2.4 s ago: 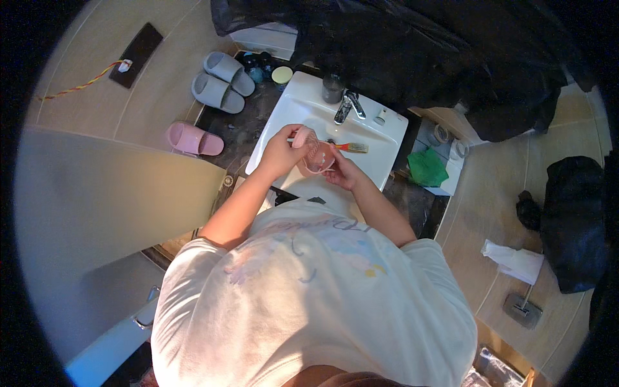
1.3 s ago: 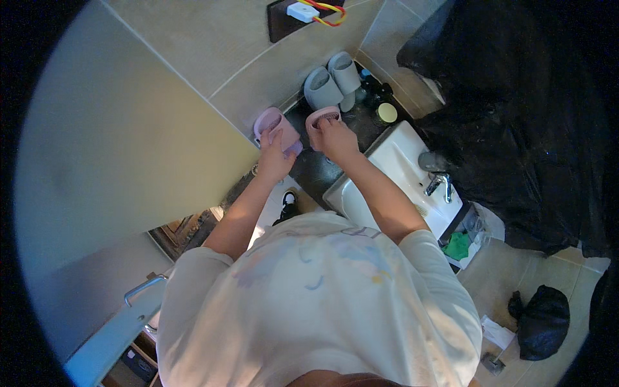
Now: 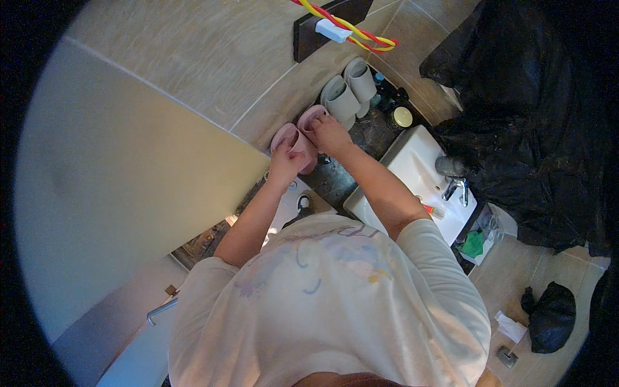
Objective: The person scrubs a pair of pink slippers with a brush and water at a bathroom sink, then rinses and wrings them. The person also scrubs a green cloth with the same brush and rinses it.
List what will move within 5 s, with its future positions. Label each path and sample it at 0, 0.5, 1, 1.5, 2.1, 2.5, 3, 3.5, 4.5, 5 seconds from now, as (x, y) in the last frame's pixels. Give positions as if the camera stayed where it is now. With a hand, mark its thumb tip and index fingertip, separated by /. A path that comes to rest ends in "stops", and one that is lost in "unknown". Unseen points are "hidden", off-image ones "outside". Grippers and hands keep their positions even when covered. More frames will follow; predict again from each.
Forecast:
green cloth: (472, 244) (472, 244) (472, 244) (472, 244) (473, 237) (460, 242) (450, 230) (449, 223) (456, 229) (419, 221)
left hand: (301, 156)/(290, 138) (301, 158)/(294, 142) (384, 184)/(385, 181) (427, 237)/(428, 233) (433, 239)/(432, 235) (443, 241)/(449, 224) (435, 231)/(440, 218) (425, 217)/(423, 209) (442, 211)/(443, 202) (388, 214)/(398, 209)
right hand: (309, 133)/(313, 127) (316, 142)/(313, 133) (387, 189)/(389, 188) (437, 242)/(444, 235) (456, 239)/(459, 235) (466, 241)/(470, 234) (448, 224)/(447, 216) (455, 221)/(452, 214) (445, 239)/(447, 233) (418, 217)/(418, 209)

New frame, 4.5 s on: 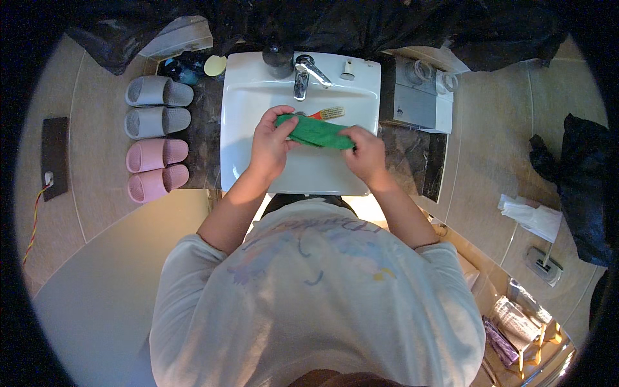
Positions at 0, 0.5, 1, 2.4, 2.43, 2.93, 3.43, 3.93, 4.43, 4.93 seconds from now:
green cloth: (315, 133) (297, 145) (292, 142) (281, 145) (281, 145) (281, 145) (281, 145) (281, 145) (303, 149) (307, 133)
orange and yellow scrub brush: (323, 114) (323, 114) (323, 114) (290, 114) (289, 113) (287, 92) (287, 90) (326, 100) (331, 111) (323, 147)
left hand: (293, 121)/(290, 110) (269, 160)/(275, 148) (257, 151)/(265, 137) (263, 81)/(275, 59) (263, 74)/(278, 51) (268, 68)/(283, 44) (270, 70)/(283, 47) (266, 104)/(274, 89) (287, 162)/(290, 143) (294, 130)/(290, 126)
right hand: (340, 145)/(338, 135) (315, 134)/(309, 126) (329, 139)/(328, 131) (303, 102)/(296, 94) (303, 95)/(293, 90) (298, 69)/(284, 69) (299, 67)/(286, 66) (335, 81)/(321, 79) (338, 90)/(326, 88) (333, 129)/(324, 130)

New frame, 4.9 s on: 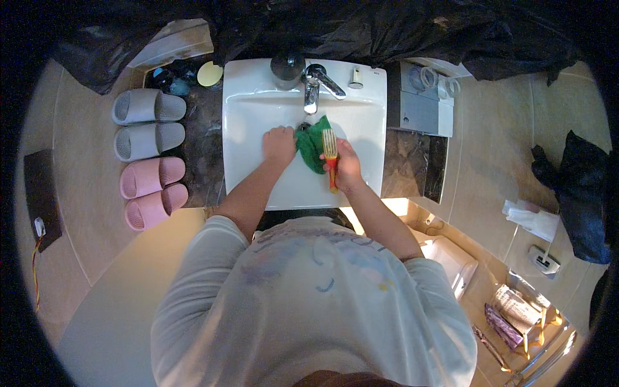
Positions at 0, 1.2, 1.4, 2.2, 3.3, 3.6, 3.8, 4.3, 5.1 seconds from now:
green cloth: (311, 144) (303, 130) (306, 125) (310, 129) (304, 147) (317, 160) (335, 161) (311, 159) (290, 158)
orange and yellow scrub brush: (331, 159) (334, 158) (331, 156) (333, 157) (345, 140) (349, 162) (356, 161) (351, 165) (320, 158)
left hand: (295, 140)/(290, 135) (296, 116)/(286, 112) (305, 125)/(295, 110) (311, 133)/(302, 119) (301, 154)/(299, 133) (315, 157)/(314, 129) (330, 154)/(331, 125) (284, 155)/(284, 148) (269, 194)/(276, 184)
right hand: (340, 139)/(330, 140) (344, 138)/(332, 139) (341, 137)/(329, 139) (341, 138)/(330, 138) (356, 124)/(344, 117) (356, 146)/(344, 142) (368, 146)/(353, 142) (361, 149)/(348, 146) (316, 168)/(320, 158)

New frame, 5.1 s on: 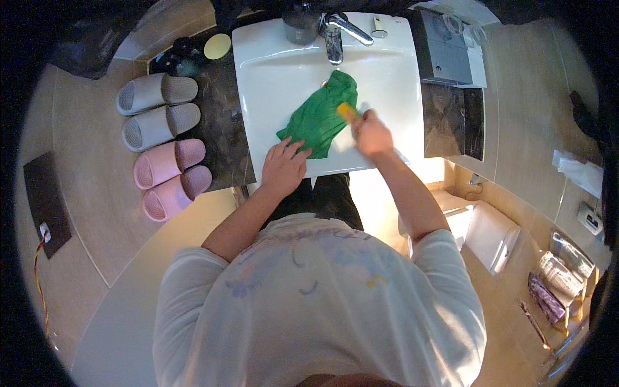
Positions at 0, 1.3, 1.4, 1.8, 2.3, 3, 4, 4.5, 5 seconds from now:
orange and yellow scrub brush: (352, 117) (335, 130) (348, 116) (324, 122) (314, 142) (320, 154) (364, 122) (346, 122) (349, 106)
left hand: (301, 162)/(307, 151) (303, 166)/(307, 159) (303, 165)/(307, 159) (304, 167)/(305, 164) (305, 169)/(307, 166) (305, 169)/(308, 167) (303, 153)/(303, 156) (323, 163)/(322, 145) (322, 166)/(322, 155)
right hand: (350, 129)/(352, 119) (343, 141)/(333, 128) (344, 129)/(337, 115) (327, 135)/(320, 124) (322, 146)/(314, 136) (334, 159)/(321, 149) (371, 128)/(366, 116) (360, 129)/(351, 120) (354, 121)/(345, 109)

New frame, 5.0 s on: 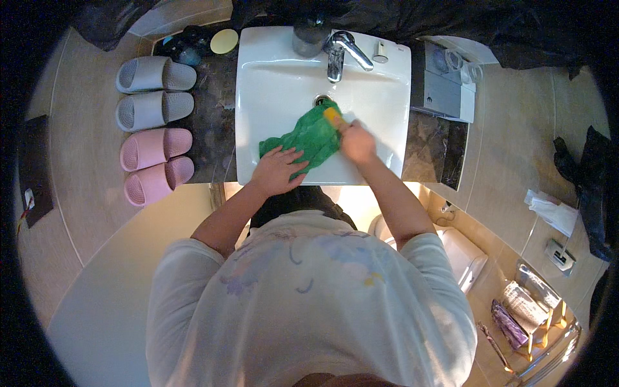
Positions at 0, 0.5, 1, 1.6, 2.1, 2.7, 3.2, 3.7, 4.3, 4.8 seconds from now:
green cloth: (303, 139) (307, 138) (307, 138) (305, 135) (304, 140) (306, 146) (304, 145) (318, 134) (320, 126) (317, 126)
orange and yellow scrub brush: (338, 122) (304, 141) (350, 124) (317, 149) (332, 113) (335, 123) (335, 131) (340, 125) (313, 156) (332, 144)
left hand: (302, 175)/(304, 164) (300, 176)/(300, 168) (297, 167)/(292, 162) (292, 167)/(290, 160) (295, 171)/(287, 169) (295, 171)/(284, 170) (296, 162)/(290, 154) (293, 144)/(289, 129) (297, 173)/(301, 163) (296, 174)/(302, 162)
right hand: (340, 137)/(334, 124) (322, 142)/(319, 134) (349, 137)/(345, 127) (335, 155)/(326, 143) (334, 125)/(329, 116) (335, 133)/(331, 119) (338, 149)/(338, 125) (347, 133)/(346, 122) (328, 159)/(325, 155) (342, 154)/(333, 142)

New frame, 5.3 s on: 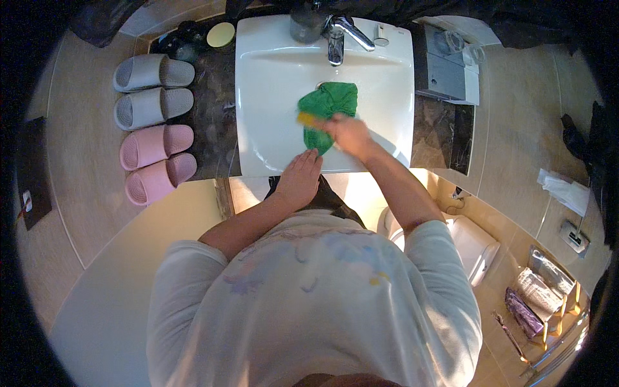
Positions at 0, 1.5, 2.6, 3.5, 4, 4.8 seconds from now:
green cloth: (326, 111) (333, 117) (331, 120) (327, 122) (323, 125) (321, 129)
orange and yellow scrub brush: (315, 123) (342, 114) (308, 136) (329, 156) (359, 118) (354, 112)
left hand: (317, 180)/(319, 156) (317, 148)/(318, 133) (311, 169)/(314, 153) (301, 150)/(297, 136) (313, 168)/(312, 160) (311, 161)/(315, 151)
right hand: (335, 129)/(321, 120) (348, 119)/(344, 112) (328, 141)/(316, 128) (341, 163)/(328, 156) (370, 131)/(362, 120) (364, 125)/(359, 116)

